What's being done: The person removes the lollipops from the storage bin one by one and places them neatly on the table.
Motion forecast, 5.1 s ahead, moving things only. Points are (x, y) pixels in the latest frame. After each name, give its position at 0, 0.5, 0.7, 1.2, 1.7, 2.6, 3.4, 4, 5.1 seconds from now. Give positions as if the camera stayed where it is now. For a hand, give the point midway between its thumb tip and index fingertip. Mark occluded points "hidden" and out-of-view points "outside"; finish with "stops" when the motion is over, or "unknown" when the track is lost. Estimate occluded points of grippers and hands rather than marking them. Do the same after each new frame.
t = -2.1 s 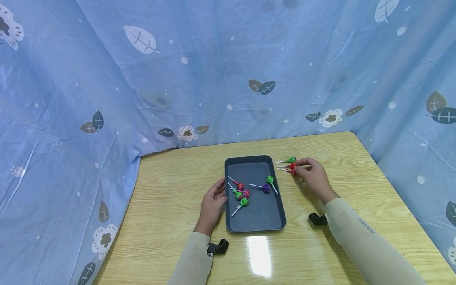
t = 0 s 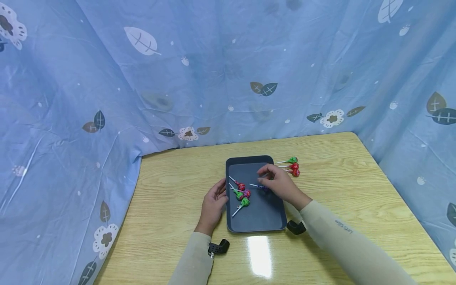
purple lollipop: (261, 188) (252, 185) (251, 186) (255, 182) (250, 185) (254, 187) (249, 188) (252, 186) (254, 178)
right hand: (260, 178) (254, 184) (253, 184) (257, 181) (253, 184) (255, 189) (252, 191) (252, 189) (258, 179)

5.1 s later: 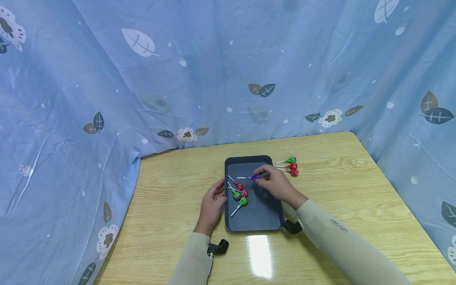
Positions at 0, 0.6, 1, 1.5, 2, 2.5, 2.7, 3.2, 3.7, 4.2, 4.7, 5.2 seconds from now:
purple lollipop: (253, 177) (260, 174) (267, 173) (275, 172) (284, 171) (291, 172) (293, 174) (294, 178) stops
right hand: (257, 179) (264, 175) (270, 173) (278, 172) (288, 172) (295, 173) (298, 174) (300, 177) stops

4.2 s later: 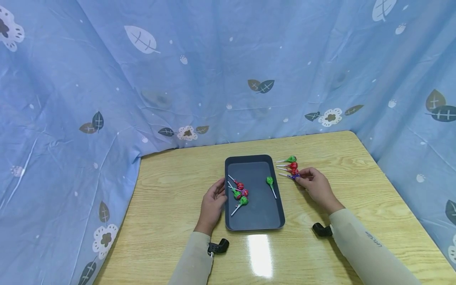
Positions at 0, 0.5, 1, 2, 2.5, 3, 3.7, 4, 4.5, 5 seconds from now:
green lollipop: (271, 183) (271, 183) (271, 183) (271, 183) (271, 183) (271, 183) (271, 183) (270, 182) (265, 186) (259, 194)
right hand: (300, 177) (300, 177) (302, 175) (302, 170) (294, 170) (284, 171) (268, 176) (263, 177) (257, 180) (255, 193)

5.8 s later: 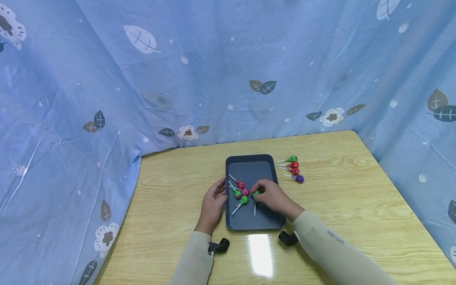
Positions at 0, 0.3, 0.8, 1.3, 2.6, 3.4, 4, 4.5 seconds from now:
green lollipop: (255, 196) (253, 196) (254, 187) (257, 182) (270, 180) (280, 181) (292, 180) (299, 183)
right hand: (256, 197) (255, 194) (256, 185) (260, 183) (274, 182) (286, 183) (297, 181) (304, 184)

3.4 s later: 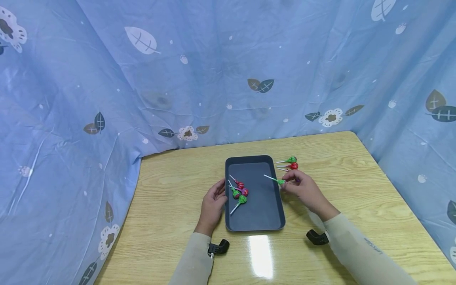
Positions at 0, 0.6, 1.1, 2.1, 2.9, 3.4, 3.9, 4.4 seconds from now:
green lollipop: (279, 181) (289, 180) (295, 183) (293, 184) stops
right hand: (285, 184) (296, 182) (303, 184) (302, 185) (303, 184) (305, 180) (302, 178) (291, 179)

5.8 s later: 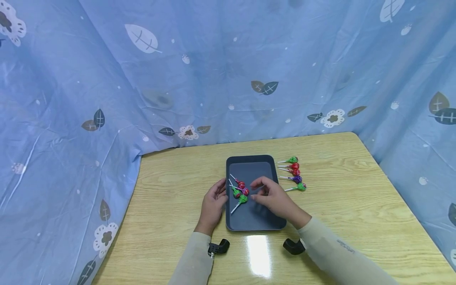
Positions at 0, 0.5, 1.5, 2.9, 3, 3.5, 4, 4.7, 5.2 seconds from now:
green lollipop: (242, 200) (241, 201) (243, 203) (241, 199) (241, 199) (244, 191) (250, 187) (265, 181) (272, 180)
right hand: (252, 193) (241, 197) (243, 206) (241, 201) (241, 200) (246, 191) (252, 187) (269, 181) (277, 180)

